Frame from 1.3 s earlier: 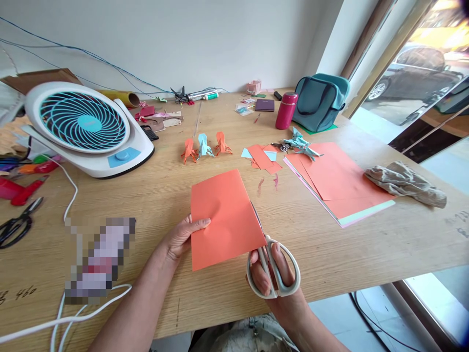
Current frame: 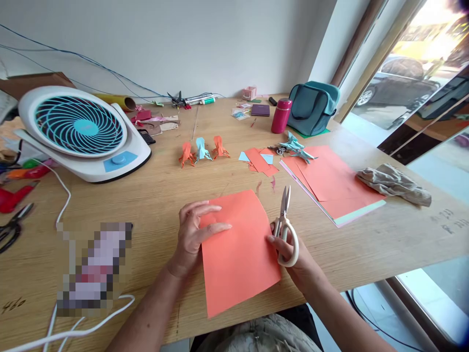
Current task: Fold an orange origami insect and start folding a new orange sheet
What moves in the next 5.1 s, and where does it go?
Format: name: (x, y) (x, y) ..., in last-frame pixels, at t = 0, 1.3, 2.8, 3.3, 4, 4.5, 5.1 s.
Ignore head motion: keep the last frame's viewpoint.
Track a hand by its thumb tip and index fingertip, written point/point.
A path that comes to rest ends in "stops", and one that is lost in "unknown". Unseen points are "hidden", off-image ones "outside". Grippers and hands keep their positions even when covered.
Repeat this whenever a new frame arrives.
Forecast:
white-handled scissors: (284, 227) (282, 233) (270, 271) (271, 265) (271, 267) (267, 269) (264, 267)
orange paper sheet: (238, 249) (227, 230) (215, 217) (218, 214) (220, 214) (220, 216) (221, 217)
left hand: (221, 226)/(232, 225) (215, 215)/(215, 199) (196, 208)/(195, 192) (197, 208)/(195, 191) (197, 208)/(194, 191) (198, 208)/(197, 192) (200, 208)/(198, 192)
right hand: (268, 237)/(271, 234) (270, 241)/(268, 238) (287, 265)/(259, 307) (285, 262)/(258, 292) (282, 266)/(262, 294) (277, 268)/(253, 294) (275, 267)/(253, 294)

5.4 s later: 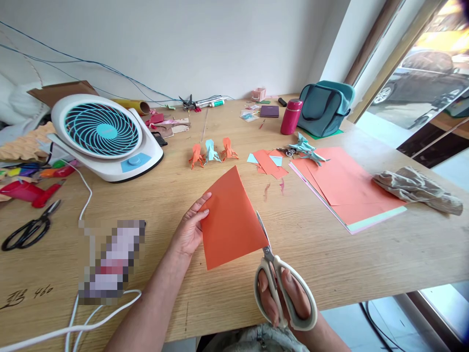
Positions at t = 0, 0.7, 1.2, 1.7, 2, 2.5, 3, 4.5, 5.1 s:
white-handled scissors: (273, 268) (273, 264) (271, 258) (269, 255) (269, 254) (269, 250) (269, 250) (313, 215) (311, 219)
left hand: (211, 210)/(209, 194) (211, 212)/(212, 196) (214, 213)/(214, 198) (215, 213)/(215, 197) (215, 212)/(214, 197) (215, 213)/(215, 197) (216, 214)/(216, 198) (215, 207)/(211, 193) (203, 200)/(205, 189)
right hand: (283, 268)/(261, 289) (279, 264)/(256, 280) (277, 257)/(256, 278) (272, 253)/(252, 269) (273, 250)/(251, 269) (275, 250)/(252, 268) (274, 246)/(251, 266) (314, 224)/(324, 225) (259, 221)/(266, 231)

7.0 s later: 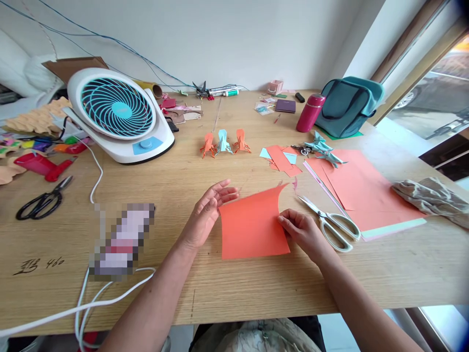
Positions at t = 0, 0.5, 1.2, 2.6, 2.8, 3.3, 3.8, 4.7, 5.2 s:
orange paper sheet: (254, 225) (251, 214) (250, 207) (293, 204) (324, 184) (367, 189) (358, 186) stops
orange paper sheet: hidden hidden (254, 227) (247, 222) (247, 222) (247, 222) (247, 222) (258, 275) (309, 333)
left hand: (215, 197)/(230, 183) (220, 193)/(216, 177) (227, 201)/(226, 199) (233, 203)/(235, 202) (235, 205)/(236, 205) (234, 208)/(237, 207) (234, 207)/(237, 207) (233, 204)/(235, 199) (235, 206)/(237, 198)
right hand: (276, 217)/(280, 227) (276, 218)/(279, 227) (276, 219)/(280, 229) (320, 190)/(315, 197) (343, 184)/(351, 191) (402, 205)/(411, 213) (382, 195)/(385, 190) (282, 351)/(266, 292) (345, 296)/(323, 292)

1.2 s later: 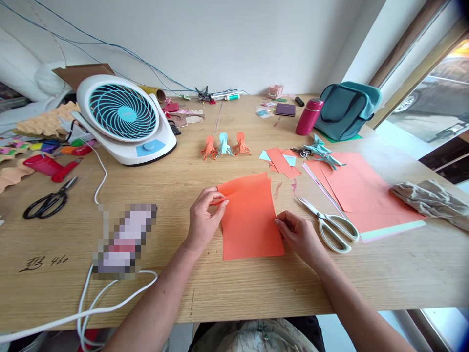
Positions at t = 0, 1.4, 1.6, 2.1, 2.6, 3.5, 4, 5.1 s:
orange paper sheet: (249, 207) (292, 206) (323, 186) (366, 191) (357, 188) stops
orange paper sheet: (253, 227) (246, 223) (246, 223) (246, 223) (246, 223) (257, 275) (306, 332) (257, 176)
left hand: (227, 202)/(226, 200) (233, 203)/(235, 203) (235, 206)/(236, 206) (234, 209)/(237, 208) (234, 208)/(236, 208) (232, 204)/(235, 200) (235, 207)/(237, 200) (232, 181)/(229, 178)
right hand: (275, 220)/(279, 230) (318, 191)/(313, 198) (342, 186)/(350, 193) (401, 207)/(410, 215) (380, 197)/(384, 193) (280, 351)/(265, 292) (342, 295)/(321, 292) (288, 176)/(280, 180)

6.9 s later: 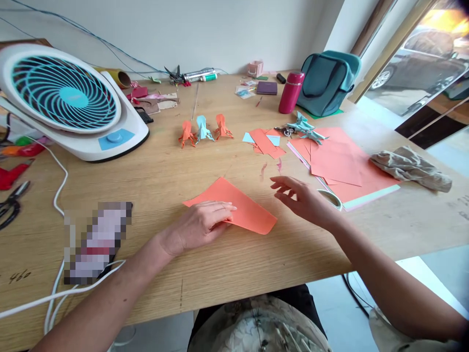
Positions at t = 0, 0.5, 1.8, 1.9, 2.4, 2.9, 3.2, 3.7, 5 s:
orange paper sheet: (233, 205) (234, 217) (221, 211) (222, 211) (241, 205) (248, 215) (250, 228) (225, 236) (235, 215)
left hand: (229, 222)/(233, 226) (235, 237)/(236, 233) (262, 240)/(264, 233) (260, 237)/(262, 237) (252, 237)/(245, 242) (251, 251)/(254, 238) (257, 246)/(251, 240) (244, 221)/(240, 223) (241, 198)/(234, 208)
right hand: (276, 195)/(269, 184) (282, 241)/(272, 235) (274, 233)/(274, 235) (276, 232)/(276, 236) (278, 238)/(270, 227) (278, 239)/(270, 239) (279, 239)/(276, 238) (266, 218)/(263, 212) (274, 195)/(276, 191)

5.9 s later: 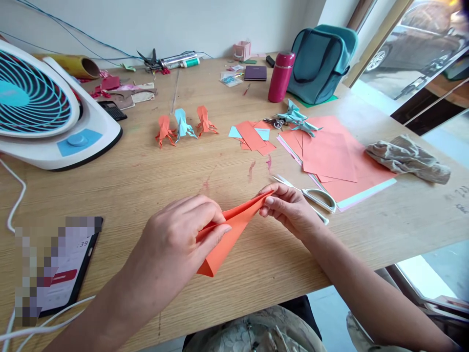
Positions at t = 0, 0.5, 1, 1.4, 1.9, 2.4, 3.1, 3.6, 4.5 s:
orange paper sheet: (232, 228) (235, 228) (235, 229) (237, 229) (233, 228) (223, 222) (220, 222) (222, 220) (217, 248)
left hand: (222, 221)/(220, 233) (223, 225)/(219, 236) (225, 226)/(220, 240) (225, 230)/(219, 243) (219, 223)/(214, 235) (211, 206)/(208, 215) (209, 206)/(203, 215) (209, 205)/(215, 198) (216, 224)/(213, 233)
right hand: (265, 200)/(263, 195) (269, 196)/(262, 193) (270, 194)/(262, 194) (270, 194)/(261, 194) (272, 192)/(263, 193) (274, 188)/(266, 188) (272, 188)/(265, 189) (273, 188)/(266, 188) (272, 238)/(272, 247)

